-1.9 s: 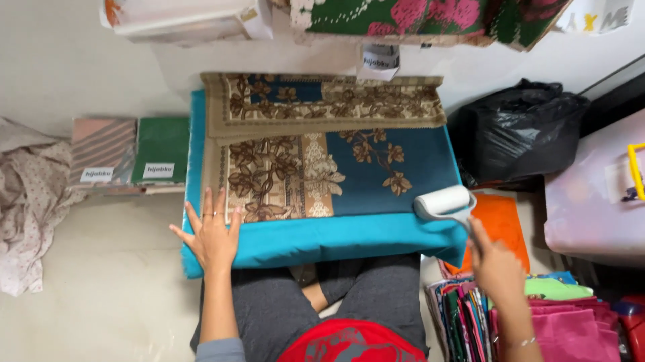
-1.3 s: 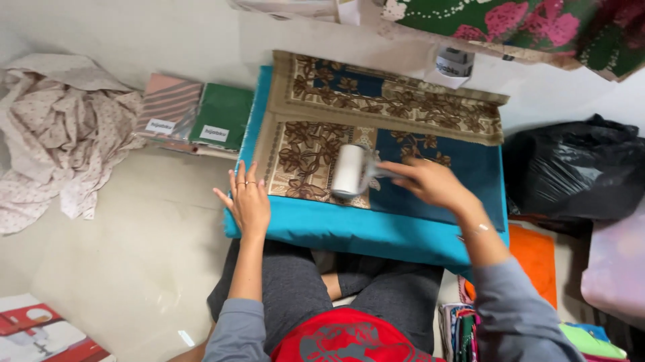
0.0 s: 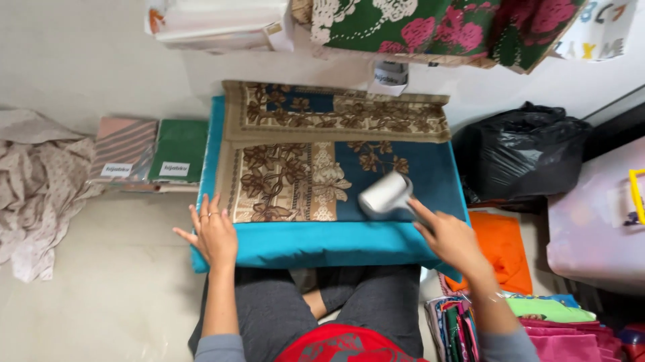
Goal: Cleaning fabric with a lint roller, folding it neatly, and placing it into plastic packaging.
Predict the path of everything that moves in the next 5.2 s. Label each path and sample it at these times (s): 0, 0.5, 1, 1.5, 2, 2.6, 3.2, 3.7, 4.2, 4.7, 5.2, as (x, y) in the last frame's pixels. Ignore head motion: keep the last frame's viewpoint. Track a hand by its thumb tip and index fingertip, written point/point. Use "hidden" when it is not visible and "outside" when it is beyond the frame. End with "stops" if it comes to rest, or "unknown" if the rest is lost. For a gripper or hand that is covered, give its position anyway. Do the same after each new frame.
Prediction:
white lint roller with grey handle: (393, 198) (626, 32) (577, 66) (554, 95) stops
blue and brown floral scarf: (336, 156) (336, 156) (336, 156) (339, 152) (333, 155) (338, 139) (330, 180) (330, 183) stops
left hand: (224, 213)/(218, 197) (224, 211)/(217, 197) (234, 199)/(236, 182) (292, 149)/(294, 138) (243, 225)/(255, 202) (200, 159)/(214, 147) (211, 246)/(222, 233) (239, 218)/(236, 209) (245, 168)/(248, 167) (263, 222)/(260, 207) (236, 265)/(247, 247)
right hand: (418, 225)/(411, 202) (619, 83)/(631, 67) (580, 104)/(583, 89) (438, 142)/(441, 137) (445, 229)/(444, 217) (514, 160)/(508, 148) (492, 223)/(487, 214) (442, 187)/(444, 172) (444, 152)/(438, 148) (453, 189)/(458, 175) (457, 249)/(452, 232)

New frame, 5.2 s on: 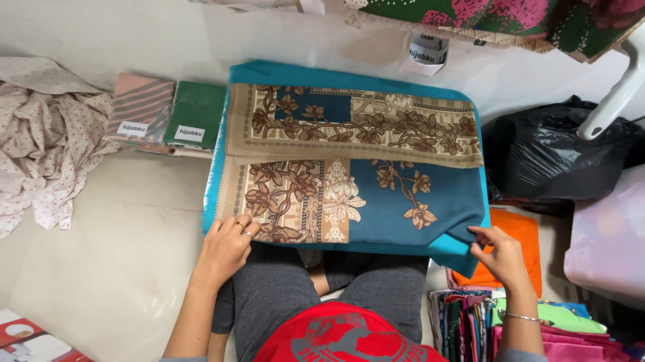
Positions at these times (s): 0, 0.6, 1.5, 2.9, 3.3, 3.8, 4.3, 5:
blue and brown floral scarf: (352, 169) (354, 166) (350, 164) (354, 167) (355, 134) (352, 128) (354, 138) (352, 180)
left hand: (244, 239)/(256, 223) (222, 219)/(227, 213) (258, 143)/(262, 139) (234, 221)/(238, 213) (229, 97)/(231, 96) (250, 91)/(244, 94) (203, 126)/(213, 119) (235, 139)/(233, 133)
right hand: (474, 248)/(471, 230) (513, 238)/(512, 233) (466, 149)/(463, 140) (497, 236)/(491, 220) (495, 117)/(499, 114) (458, 104)/(467, 105) (531, 136)/(537, 139) (476, 145)/(485, 147)

